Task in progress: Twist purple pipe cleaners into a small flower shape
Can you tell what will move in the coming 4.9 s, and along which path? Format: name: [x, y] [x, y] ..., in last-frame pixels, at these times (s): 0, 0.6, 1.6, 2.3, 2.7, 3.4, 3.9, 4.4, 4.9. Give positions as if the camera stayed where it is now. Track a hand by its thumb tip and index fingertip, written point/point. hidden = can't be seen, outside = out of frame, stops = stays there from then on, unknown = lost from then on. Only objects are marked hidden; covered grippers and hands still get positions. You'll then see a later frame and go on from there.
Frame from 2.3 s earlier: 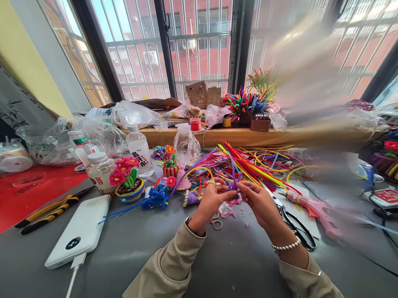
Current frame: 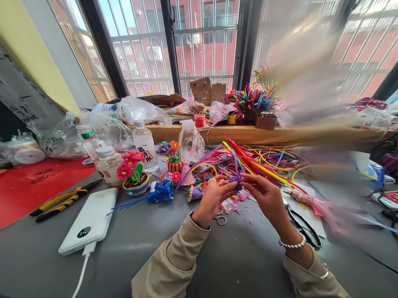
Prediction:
right hand: [245, 185]/[241, 178] [245, 186]/[240, 185] [247, 189]/[240, 185] [247, 187]/[242, 184] [247, 186]/[242, 183] [243, 184]/[245, 190] [242, 185]/[243, 191] [244, 181]/[239, 185] [245, 182]/[240, 183]

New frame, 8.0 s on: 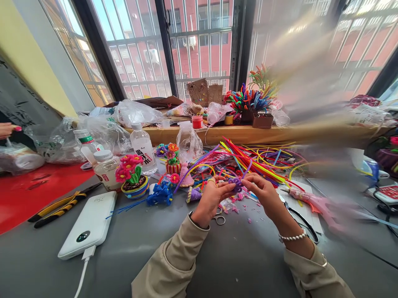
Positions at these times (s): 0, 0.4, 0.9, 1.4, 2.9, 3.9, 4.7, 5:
purple pipe cleaner flower: [237, 183] [237, 185] [236, 184] [236, 181] [234, 180] [216, 173] [221, 166] [212, 164]
left hand: [235, 185]/[223, 179] [236, 184]/[221, 177] [234, 184]/[221, 179] [237, 184]/[223, 180] [235, 182]/[222, 173] [226, 174]/[213, 167] [225, 175]/[226, 174] [218, 172]/[218, 171]
right hand: [243, 182]/[243, 187] [241, 182]/[239, 185] [245, 185]/[239, 181] [241, 184]/[241, 185] [244, 178]/[240, 177] [232, 191]/[229, 192] [226, 193]/[225, 202] [225, 192]/[226, 199]

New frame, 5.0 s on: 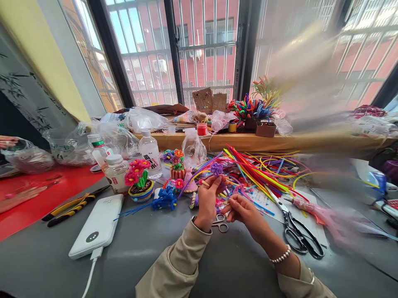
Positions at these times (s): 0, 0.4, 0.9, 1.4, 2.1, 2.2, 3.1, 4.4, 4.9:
purple pipe cleaner flower: [216, 170] [223, 170] [235, 168] [254, 183] [248, 187] [240, 194] [220, 174] [224, 178] [225, 179]
small silver scissors: [219, 223] [219, 223] [219, 223] [219, 223] [219, 223] [219, 223] [219, 223] [237, 203] [233, 202]
left hand: [222, 177]/[222, 177] [229, 179]/[229, 179] [239, 190]/[235, 187] [246, 202]/[248, 200] [243, 189]/[243, 193] [244, 191]/[242, 188] [219, 174]/[217, 174] [224, 177]/[222, 180] [225, 177]/[221, 186]
right hand: [229, 198]/[229, 205] [234, 200]/[230, 205] [236, 200]/[236, 204] [256, 184]/[252, 184] [250, 189]/[251, 197] [243, 195]/[245, 204] [230, 227]/[227, 221] [231, 206]/[239, 210] [229, 208]/[236, 214]

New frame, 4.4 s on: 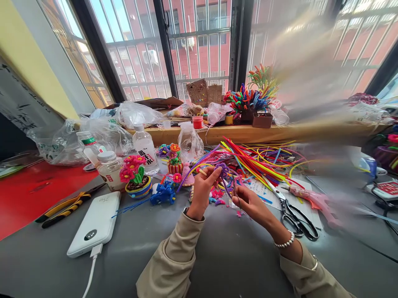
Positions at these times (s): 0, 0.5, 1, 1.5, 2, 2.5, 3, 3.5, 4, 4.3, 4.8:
left hand: [222, 169]/[219, 173] [222, 169]/[219, 179] [223, 170]/[219, 179] [220, 169]/[217, 171] [221, 170]/[215, 168] [227, 174]/[222, 174] stops

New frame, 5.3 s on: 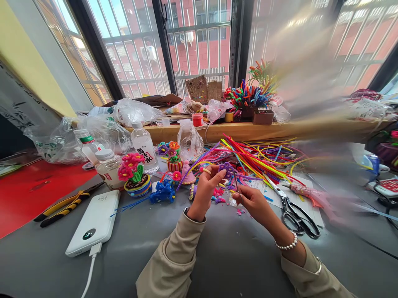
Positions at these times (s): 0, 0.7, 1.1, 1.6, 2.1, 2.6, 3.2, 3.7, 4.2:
purple pipe cleaner flower: [226, 171] [227, 172] [228, 173] [227, 171] [226, 172] [218, 167] [226, 172] stops
left hand: [226, 171]/[222, 169] [228, 173]/[222, 170] [231, 174]/[226, 172] [229, 172]/[224, 170] [228, 173]/[224, 169] [221, 169]/[218, 166] [228, 171]/[225, 175] [232, 173]/[227, 180] [231, 171]/[225, 180]

